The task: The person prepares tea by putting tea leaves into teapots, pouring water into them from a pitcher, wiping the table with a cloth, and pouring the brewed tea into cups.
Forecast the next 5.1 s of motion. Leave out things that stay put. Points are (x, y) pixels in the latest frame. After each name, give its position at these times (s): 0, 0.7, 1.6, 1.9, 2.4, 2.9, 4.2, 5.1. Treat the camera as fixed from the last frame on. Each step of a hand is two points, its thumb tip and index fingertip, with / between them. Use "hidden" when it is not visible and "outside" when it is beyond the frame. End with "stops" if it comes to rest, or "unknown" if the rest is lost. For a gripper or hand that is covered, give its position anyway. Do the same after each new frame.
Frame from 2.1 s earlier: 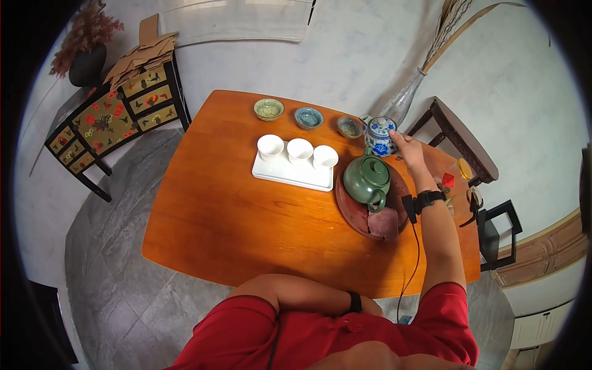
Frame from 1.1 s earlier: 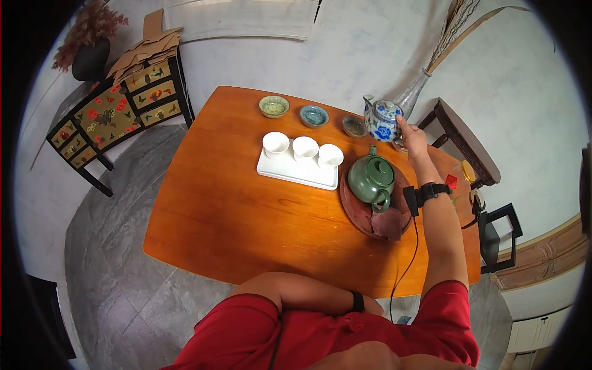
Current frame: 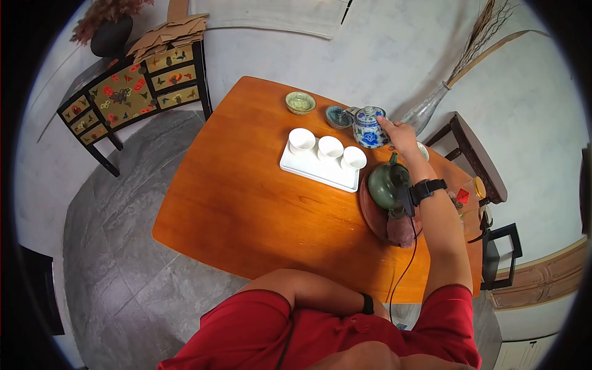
blue and white floral teapot: (370, 128) (367, 121) (330, 107) (330, 106) (329, 105) (390, 95) (429, 200) (433, 199)
left hand: (387, 330)/(388, 333) (388, 328)/(388, 329) (390, 325)/(390, 326) (390, 324)/(390, 324) (389, 324)/(389, 323) (371, 334)/(371, 334) (379, 334)/(374, 331) (377, 332)/(377, 331)
right hand: (377, 117)/(384, 131) (379, 112)/(381, 128) (334, 93)/(345, 110) (332, 94)/(345, 110) (330, 93)/(345, 108) (414, 94)/(406, 112) (440, 210)/(431, 216) (402, 207)/(397, 208)

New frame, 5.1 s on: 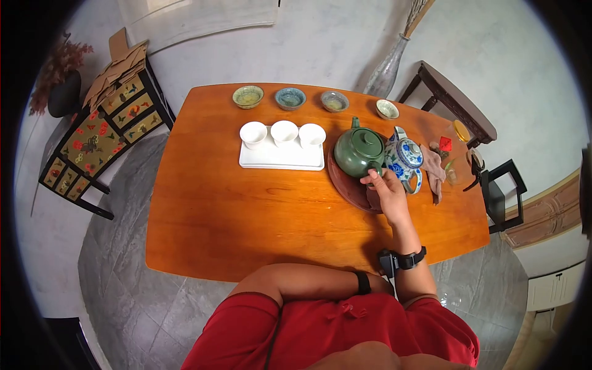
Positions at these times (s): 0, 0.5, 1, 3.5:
left hand: (386, 305)/(387, 304) (390, 304)/(392, 302) (394, 301)/(398, 300) unknown
right hand: (372, 173)/(369, 175) (389, 161)/(387, 182) (380, 160)/(382, 182) (378, 143)/(376, 166)

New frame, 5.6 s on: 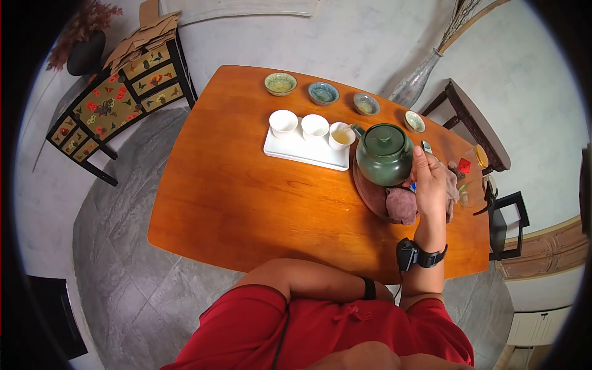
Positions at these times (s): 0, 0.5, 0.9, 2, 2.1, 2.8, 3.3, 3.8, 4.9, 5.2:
green ceramic teapot: (384, 154) (373, 148) (357, 151) (360, 142) (360, 141) (365, 135) (373, 128) (382, 121) (328, 126) (332, 122)
right hand: (419, 147)/(410, 167) (413, 145)/(407, 169) (398, 139)/(395, 164) (398, 125)/(395, 150) (400, 124)/(394, 150) (405, 117)/(400, 143) (413, 106)/(406, 131) (427, 99)/(420, 127) (359, 100)/(358, 126) (364, 94)/(363, 121)

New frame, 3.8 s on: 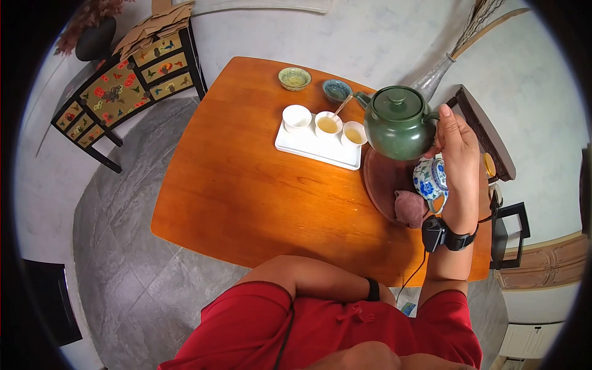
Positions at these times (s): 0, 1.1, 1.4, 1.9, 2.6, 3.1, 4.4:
green ceramic teapot: (400, 123) (345, 124) (349, 121) (359, 112) (358, 106) (359, 109) (361, 93)
right hand: (446, 105)/(436, 132) (378, 100)/(375, 127) (384, 95)/(380, 122) (397, 86)/(392, 114) (395, 79)/(392, 106) (392, 77)/(389, 103) (412, 66)/(407, 97)

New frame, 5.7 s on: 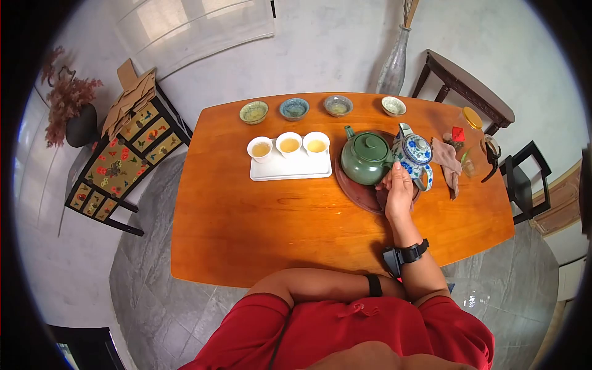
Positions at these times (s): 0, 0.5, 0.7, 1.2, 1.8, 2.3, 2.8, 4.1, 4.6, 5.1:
green ceramic teapot: (366, 158) (367, 157) (367, 157) (366, 158) (363, 160) (351, 158) (350, 150) (353, 139) (354, 129) (350, 135)
left hand: (402, 305)/(412, 302) (404, 306)/(413, 301) (405, 305)/(414, 301) (405, 304)/(411, 302) (402, 307)/(411, 303) (403, 308)/(402, 304) (404, 307)/(400, 305) (403, 310)/(401, 307) stops
right hand: (398, 163)/(389, 178) (396, 160)/(386, 174) (394, 161)/(387, 173) (388, 161)/(385, 176) (391, 160)/(390, 181) (376, 147)/(377, 165) (367, 137)/(373, 151) (365, 122)/(379, 134) (367, 110)/(378, 118) (359, 117)/(374, 123)

